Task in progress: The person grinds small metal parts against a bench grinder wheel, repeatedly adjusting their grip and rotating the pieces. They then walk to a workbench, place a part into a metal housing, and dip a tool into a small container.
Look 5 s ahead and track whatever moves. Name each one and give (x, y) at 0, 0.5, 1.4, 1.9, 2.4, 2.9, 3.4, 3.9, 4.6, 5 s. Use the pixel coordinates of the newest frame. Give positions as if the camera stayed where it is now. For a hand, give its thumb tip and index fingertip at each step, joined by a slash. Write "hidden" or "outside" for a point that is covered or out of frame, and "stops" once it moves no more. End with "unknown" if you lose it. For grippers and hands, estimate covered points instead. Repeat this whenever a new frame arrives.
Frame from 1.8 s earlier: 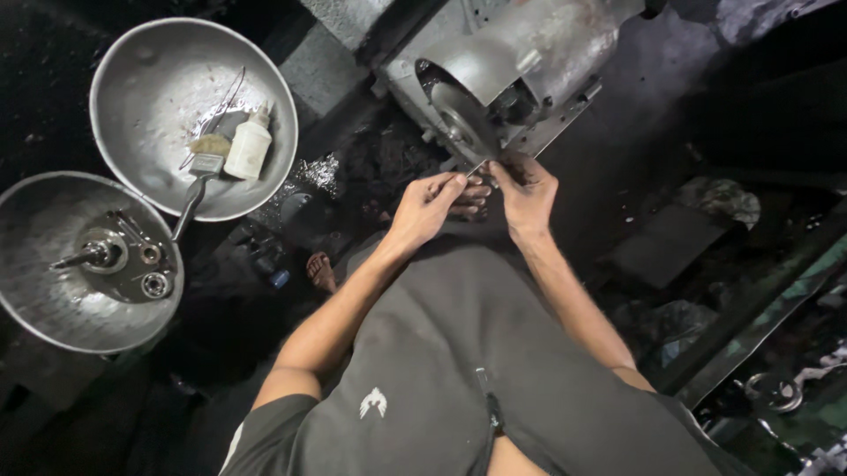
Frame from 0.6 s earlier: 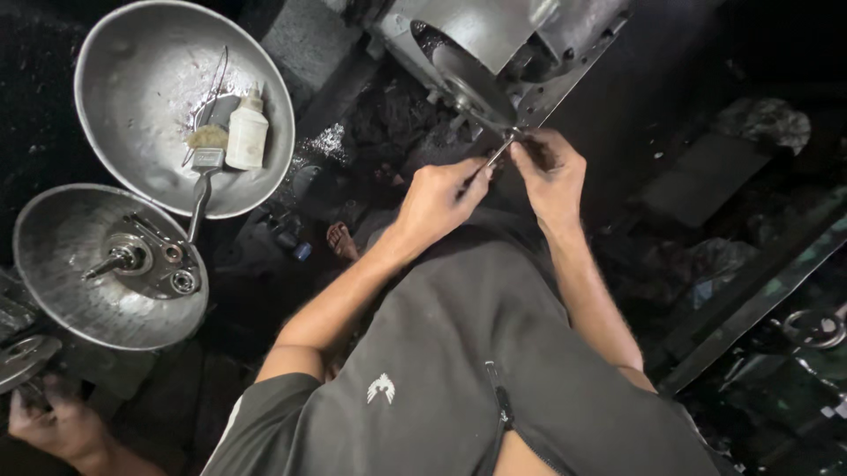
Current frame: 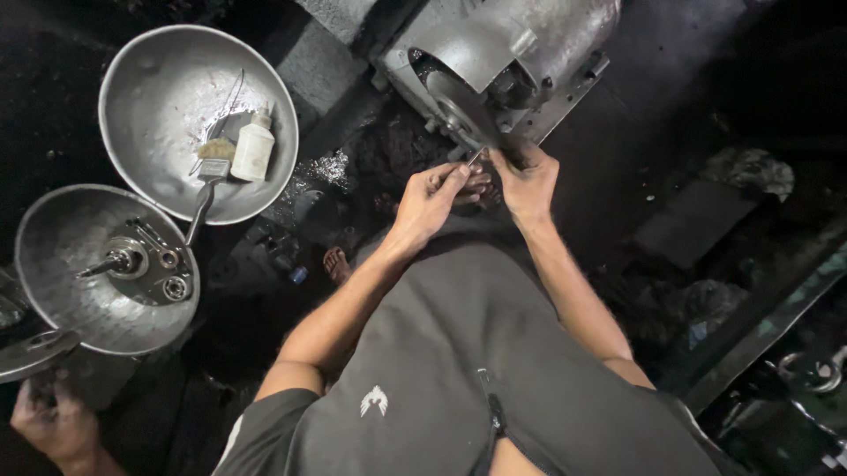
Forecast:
small metal engine valve: (475, 157) (468, 169) (477, 157) (482, 171) (478, 162) (477, 178) (491, 155) (485, 167) (479, 161) (473, 182)
left hand: (463, 169)/(479, 167) (457, 189)/(456, 180) (458, 168)/(474, 164) (466, 185)/(471, 177) (461, 172)/(476, 169) (460, 196)/(461, 183) (475, 164)/(495, 165) (470, 183)/(482, 179) (466, 173)/(483, 169) (459, 201)/(459, 191)
right hand: (494, 149)/(498, 139) (483, 162)/(487, 154) (494, 151)/(495, 145) (498, 167)/(503, 156) (498, 159)/(502, 154) (497, 180)/(499, 167) (513, 143)/(514, 136) (504, 166)/(504, 158) (503, 150)/(503, 147) (493, 178)/(495, 169)

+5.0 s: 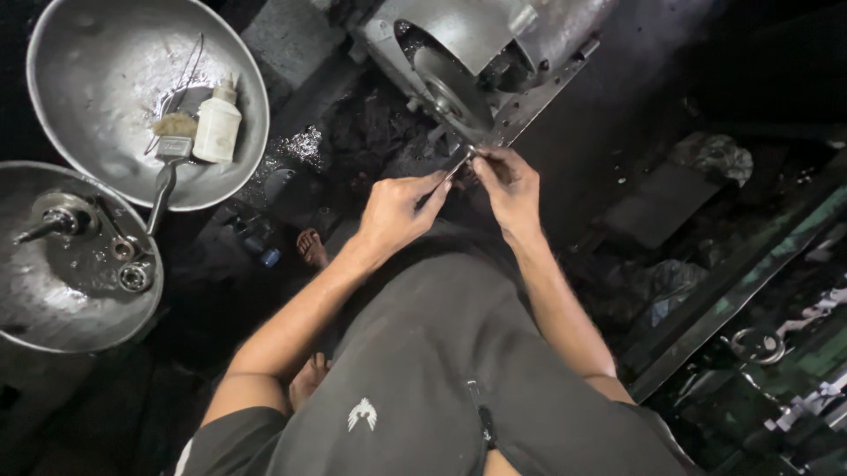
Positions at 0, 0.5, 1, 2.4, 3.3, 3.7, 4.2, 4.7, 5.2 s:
small metal engine valve: (458, 165) (461, 140) (453, 171) (454, 147) (464, 147) (484, 171) (452, 148) stops
left hand: (444, 186)/(444, 175) (447, 149)/(462, 147) (447, 193)/(446, 180) (449, 162)/(451, 155) (460, 162)/(470, 168) (472, 181)/(477, 170) (448, 161)/(450, 146) (446, 160)/(449, 144) (448, 160)/(449, 153)
right hand: (479, 161)/(480, 152) (482, 129)/(482, 122) (473, 172)/(468, 165) (459, 149)/(449, 143) (467, 149)/(468, 142) (479, 171)/(488, 162) (458, 153)/(447, 147) (457, 151)/(449, 144) (458, 148)/(451, 141)

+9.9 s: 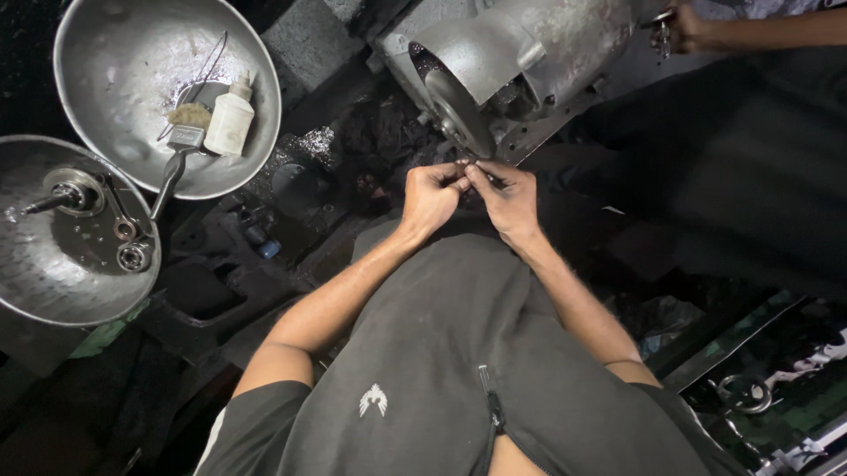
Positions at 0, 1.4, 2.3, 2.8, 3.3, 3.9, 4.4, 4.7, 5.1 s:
small metal engine valve: (466, 165) (464, 173) (464, 165) (463, 161) (483, 190) (459, 163) stops
left hand: (466, 176)/(470, 169) (462, 189)/(460, 180) (461, 180)/(460, 173) (461, 173)/(463, 171) (482, 191)/(483, 182) (459, 174)/(452, 165) (462, 175)/(457, 163) (463, 173)/(460, 159) (465, 175)/(461, 167)
right hand: (470, 171)/(470, 161) (466, 177)/(456, 168) (466, 170)/(463, 161) (468, 166)/(466, 158) (477, 191)/(486, 182) (462, 168)/(454, 160) (464, 167)/(461, 157) stops

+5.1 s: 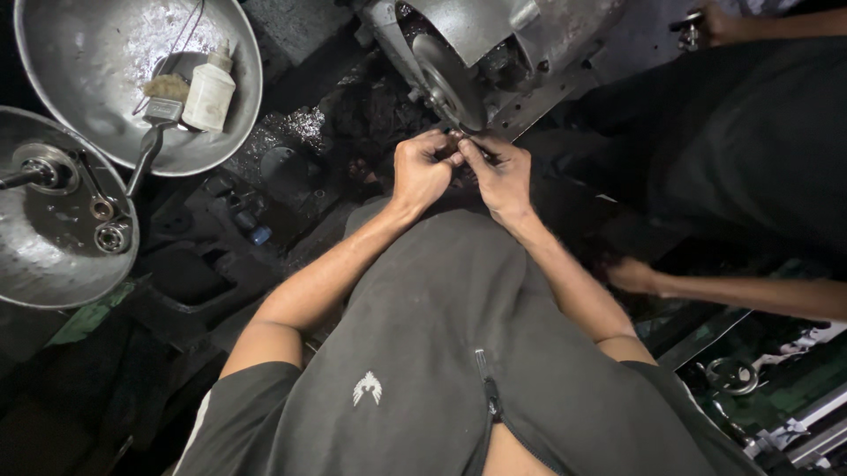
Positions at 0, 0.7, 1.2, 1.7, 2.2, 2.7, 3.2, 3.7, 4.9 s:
small metal engine valve: (459, 139) (473, 173) (458, 145) (457, 144) (458, 145) (459, 142) (469, 147) (469, 157) (467, 143)
left hand: (461, 152)/(457, 145) (467, 180)/(467, 166) (460, 167)/(455, 156) (456, 164)/(455, 159) (458, 163)/(459, 160) (463, 157)/(468, 161) (474, 162)/(480, 165) (465, 175)/(463, 161) (470, 156)/(473, 153)
right hand: (463, 147)/(460, 139) (469, 173)/(477, 160) (461, 150)/(450, 147) (458, 148)/(452, 141) (460, 149)/(457, 140) (465, 148)/(463, 137) (474, 151)/(478, 143) (466, 163)/(459, 152) (470, 150)/(469, 140)

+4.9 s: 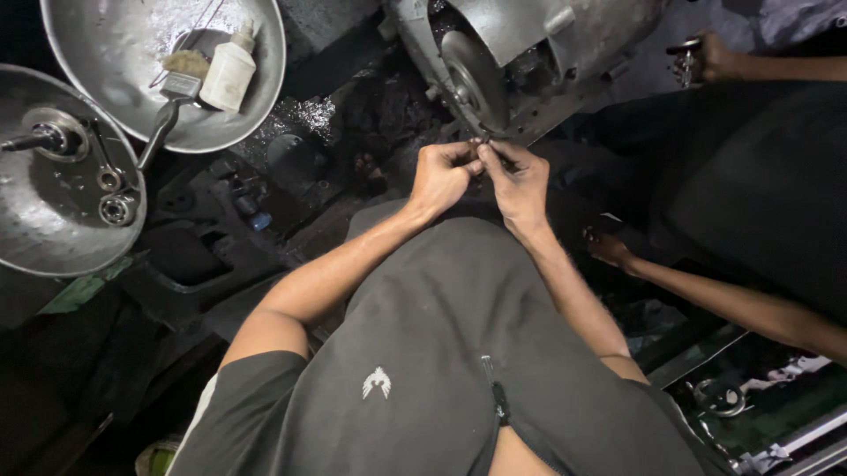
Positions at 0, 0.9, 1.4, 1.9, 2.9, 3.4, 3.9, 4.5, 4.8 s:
small metal engine valve: (480, 144) (503, 151) (485, 145) (483, 142) (485, 147) (491, 162) (483, 144) (482, 143) (489, 145)
left hand: (482, 158)/(485, 155) (485, 167)/(505, 152) (480, 169)/(480, 156) (479, 163)/(478, 158) (484, 160)/(490, 160) (482, 177)/(482, 163) (475, 167)/(474, 158) (481, 162)/(486, 166) (488, 166)/(496, 169)
right hand: (483, 151)/(483, 141) (496, 160)/(504, 153) (486, 155)/(477, 142) (484, 148)/(480, 143) (489, 153)/(494, 146) (484, 166)/(478, 154) (484, 149)/(475, 145) (486, 150)/(484, 142) (493, 152)/(498, 146)

